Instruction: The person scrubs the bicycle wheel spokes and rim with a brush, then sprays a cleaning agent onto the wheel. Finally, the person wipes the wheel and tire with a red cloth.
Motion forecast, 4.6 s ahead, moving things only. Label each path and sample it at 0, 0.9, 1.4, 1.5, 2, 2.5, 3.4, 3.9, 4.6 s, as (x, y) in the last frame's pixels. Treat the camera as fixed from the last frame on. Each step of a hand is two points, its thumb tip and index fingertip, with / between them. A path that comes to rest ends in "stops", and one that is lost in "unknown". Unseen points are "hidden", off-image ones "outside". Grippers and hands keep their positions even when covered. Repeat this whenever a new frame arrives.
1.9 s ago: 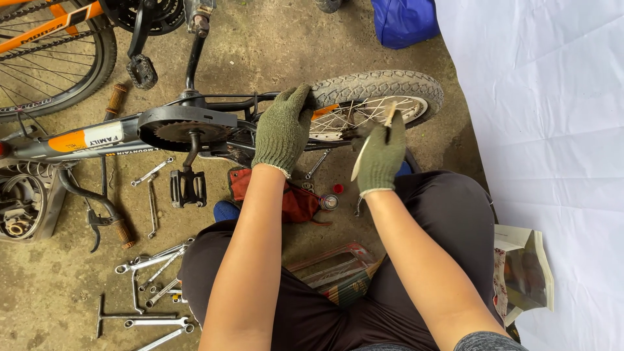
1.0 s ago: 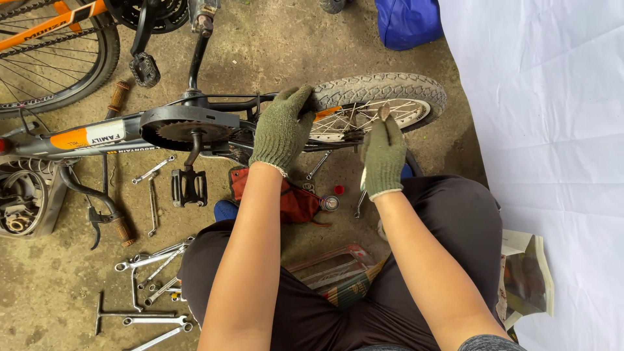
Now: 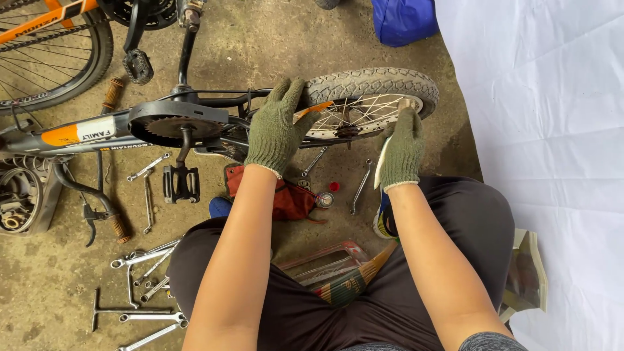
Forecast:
small white-handled brush: (387, 146) (372, 117) (352, 116) (356, 118) (370, 115) (349, 120) hidden hidden (285, 223)
left hand: (308, 116)/(299, 91) (321, 99)/(310, 71) (320, 99)/(308, 72) (321, 100)/(310, 72) (318, 103)/(310, 73) (322, 102)/(313, 74) (275, 114)/(267, 93) (267, 125)/(263, 105) (285, 130)/(282, 109)
right hand: (408, 104)/(395, 117) (385, 103)/(394, 101) (360, 98)/(371, 98) (362, 104)/(374, 97) (379, 98)/(394, 98) (341, 106)/(345, 104) (291, 207)/(289, 198) (279, 220)/(278, 213) (321, 202)/(326, 185)

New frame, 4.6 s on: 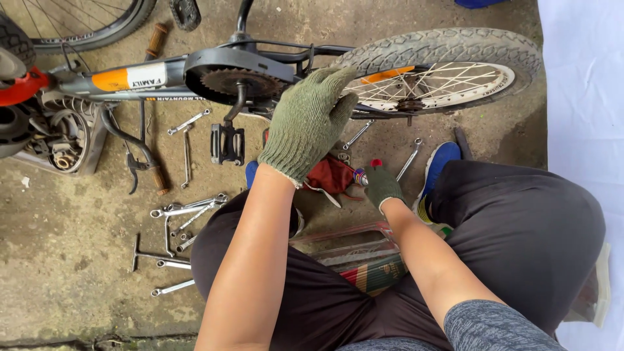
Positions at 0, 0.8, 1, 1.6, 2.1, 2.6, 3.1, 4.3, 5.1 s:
WD-40 spray can with red straw: (362, 176) (436, 156) (490, 152) (463, 160) (461, 143) (464, 139) (469, 137) (465, 134) (446, 132)
left hand: (356, 101)/(357, 75) (367, 77)/(372, 49) (373, 81)/(377, 50) (381, 73)/(383, 42) stops
right hand: (363, 182)/(370, 165) (447, 174)/(469, 135) (519, 155)/(567, 118) (434, 156)/(473, 137) (436, 138)/(472, 115) (438, 134)/(477, 111) (443, 128)/(483, 108) (440, 128)/(479, 106) (421, 126)/(458, 104)

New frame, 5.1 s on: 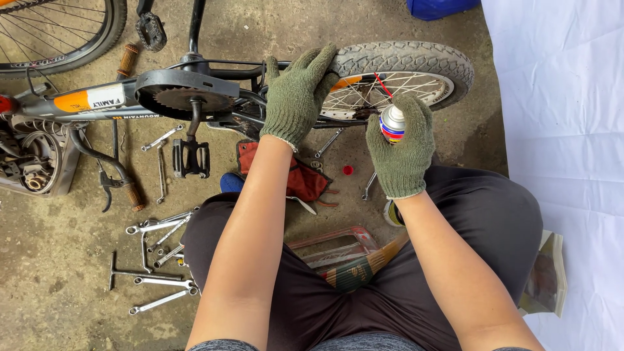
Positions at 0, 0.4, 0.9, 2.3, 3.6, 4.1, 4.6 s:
WD-40 spray can with red straw: (393, 125) (380, 128) (372, 132) (373, 127) (342, 131) (328, 125) (329, 124)
left hand: (335, 76)/(333, 49) (336, 77)/(334, 49) (336, 77)/(335, 50) (342, 79)/(340, 52) (297, 72)/(293, 54) stops
right hand: (373, 122)/(400, 98) (363, 124)/(386, 102) (356, 127)/(373, 101) (345, 125)/(362, 99) (328, 127)/(342, 102) (324, 125)/(334, 98) (325, 122)/(337, 96)

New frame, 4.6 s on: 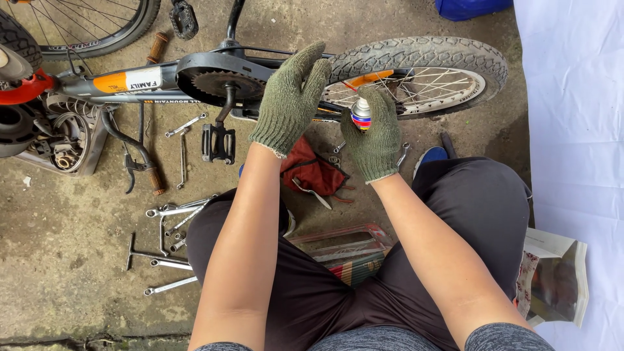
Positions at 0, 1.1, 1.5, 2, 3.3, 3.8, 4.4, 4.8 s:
WD-40 spray can with red straw: (362, 115) (361, 117) (371, 120) (388, 167) hidden (369, 197) stops
red cloth: (309, 170) (309, 170) (309, 170) (309, 170) (309, 170) (258, 137) (308, 150) (326, 142)
left hand: (323, 67)/(320, 48) (327, 68)/(322, 49) (326, 72)/(321, 51) (330, 79)/(323, 55) (329, 97)/(325, 68) (321, 96)/(318, 64) (314, 100)/(314, 74) (329, 118)/(323, 86)
right hand: (347, 116)/(362, 90) (347, 118)/(360, 92) (354, 123)/(377, 96) (376, 172)/(394, 147) (337, 182)/(349, 149) (293, 154)/(302, 146) (308, 162)/(315, 144) (339, 140)/(341, 125)

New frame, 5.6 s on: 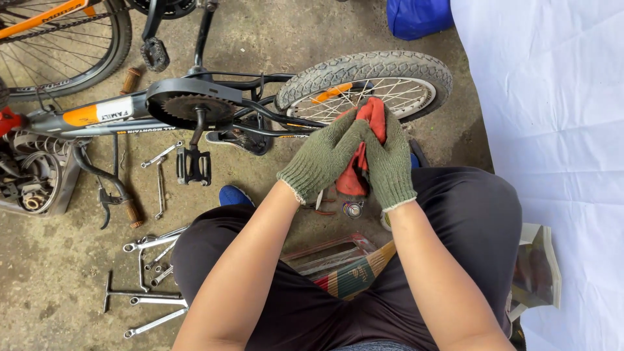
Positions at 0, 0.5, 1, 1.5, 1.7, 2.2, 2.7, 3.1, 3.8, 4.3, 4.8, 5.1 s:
red cloth: (363, 144) (389, 100) (353, 98) (379, 112) (389, 101) (353, 102) (384, 111) (366, 94) (351, 102) (363, 103) (381, 107) (358, 108)
left hand: (363, 127)/(360, 114) (320, 95)/(324, 65) (315, 99)/(320, 73) (317, 94)/(311, 63) (322, 90)/(314, 64) (326, 87)/(320, 61) (331, 91)/(321, 58) (333, 86)/(322, 58) (338, 87)/(326, 59) stops
right hand: (358, 120)/(374, 95) (414, 92)/(424, 80) (364, 91)/(378, 81) (394, 99)/(415, 91) (409, 91)/(429, 87) (361, 95)/(379, 80) (404, 108)/(424, 94) (380, 91)/(400, 77) (361, 102)/(369, 79) (375, 102)/(386, 81) (399, 101)/(408, 78) (368, 104)/(370, 80)

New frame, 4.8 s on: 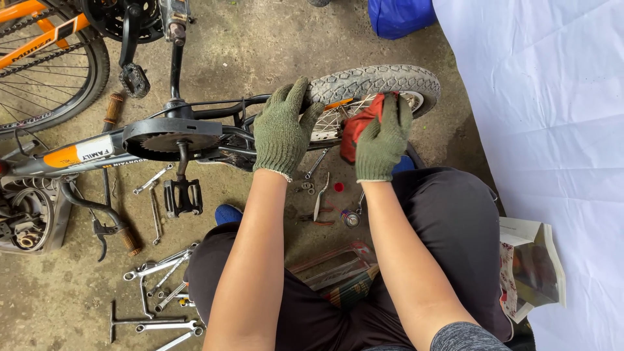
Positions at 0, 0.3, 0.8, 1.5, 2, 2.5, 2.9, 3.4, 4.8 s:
red cloth: (363, 125) (339, 127) (331, 129) (348, 126) (342, 128) (370, 125) (359, 125) (332, 122) (349, 125)
right hand: (381, 115)/(388, 91) (351, 120)/(349, 96) (342, 130)/(338, 105) (359, 121)/(354, 97) (353, 124)/(350, 99) (390, 116)/(399, 93) (374, 121)/(373, 91) (337, 115)/(347, 96) (356, 116)/(363, 96)

